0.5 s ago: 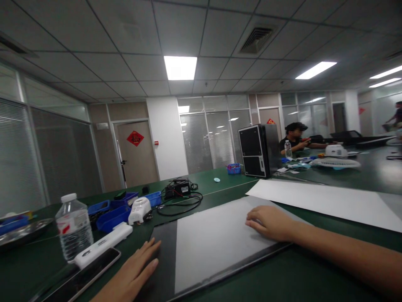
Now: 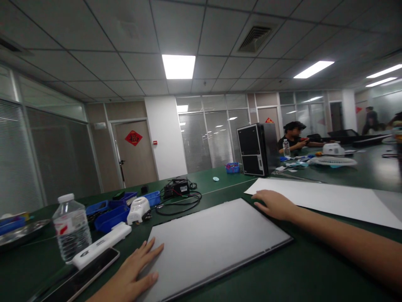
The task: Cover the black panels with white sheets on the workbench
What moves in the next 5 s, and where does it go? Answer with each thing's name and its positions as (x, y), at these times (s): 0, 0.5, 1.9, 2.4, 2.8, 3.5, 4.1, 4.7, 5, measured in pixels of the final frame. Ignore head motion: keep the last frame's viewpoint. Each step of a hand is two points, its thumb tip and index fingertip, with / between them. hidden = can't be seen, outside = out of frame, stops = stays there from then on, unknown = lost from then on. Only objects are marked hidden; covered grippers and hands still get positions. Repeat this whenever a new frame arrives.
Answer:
opaque white sheet: (320, 199) hidden (214, 243) (214, 243) (214, 243) (214, 243) (214, 243) (214, 243) hidden
translucent white sheet: hidden hidden (331, 201) (328, 203) (267, 214) (233, 225) (222, 234) (215, 237) (213, 242)
left hand: (158, 273)/(162, 245) (158, 272)/(162, 245) (154, 266)/(162, 246) (155, 265)/(163, 246) (154, 266)/(162, 246) (154, 268)/(161, 247) (155, 267)/(159, 243) (155, 267)/(160, 244) (149, 267)/(160, 247)

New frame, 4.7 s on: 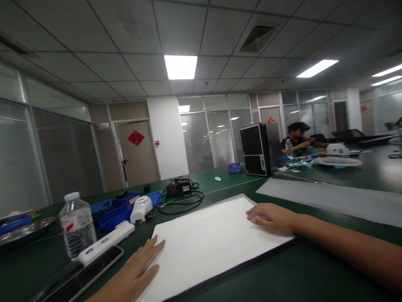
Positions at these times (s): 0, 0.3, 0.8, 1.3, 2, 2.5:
translucent white sheet: (333, 198) (333, 198) (337, 200) (259, 212) (223, 234) (218, 239)
right hand: (255, 222)/(249, 221) (265, 204)/(260, 196) (287, 197)/(287, 199) (259, 203)/(255, 203) (258, 212)/(255, 212) (254, 213)/(252, 215)

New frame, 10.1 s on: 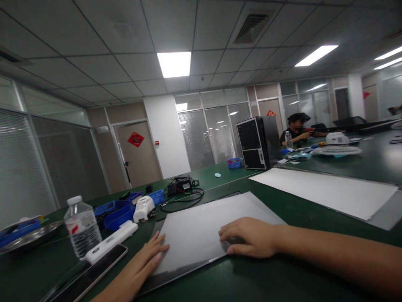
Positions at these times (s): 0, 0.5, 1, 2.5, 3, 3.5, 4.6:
opaque white sheet: hidden hidden hidden (317, 190) (320, 191) (302, 193) (233, 215)
translucent white sheet: (320, 189) (320, 189) hidden (211, 231) stops
left hand: (161, 256)/(170, 246) (162, 262)/(165, 245) (162, 262)/(166, 246) (159, 263)/(163, 241) (152, 267)/(161, 241) (154, 263)/(163, 243) (158, 261)/(159, 236)
right hand: (231, 255)/(221, 244) (271, 191)/(275, 184) unknown

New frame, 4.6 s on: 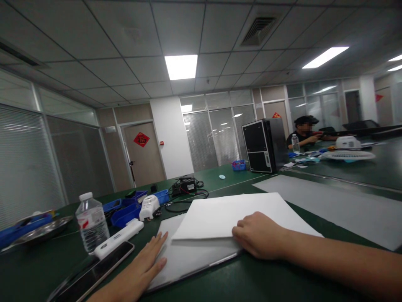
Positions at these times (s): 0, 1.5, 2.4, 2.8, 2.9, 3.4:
opaque white sheet: (242, 217) (217, 233) (217, 233) hidden hidden hidden
translucent white sheet: (333, 204) (310, 202) (224, 231) (216, 233) stops
left hand: (167, 259)/(166, 234) (167, 261)/(161, 239) (167, 258)/(164, 237) (165, 261)/(160, 239) (165, 261)/(159, 239) (165, 262)/(166, 238)
right hand: (241, 240)/(242, 238) (263, 196)/(259, 194) (243, 231)/(234, 213) (247, 213)/(247, 212) (252, 207)/(254, 208) (256, 208)/(262, 210)

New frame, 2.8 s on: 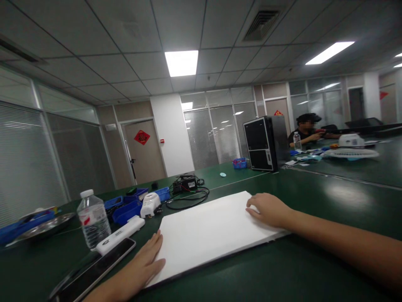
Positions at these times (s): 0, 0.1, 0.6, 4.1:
left hand: (166, 258)/(161, 236) (166, 258)/(160, 236) (166, 259)/(167, 235) (172, 258)/(171, 236)
right hand: (249, 210)/(249, 210) (254, 204)/(256, 205) (258, 205)/(263, 208) unknown

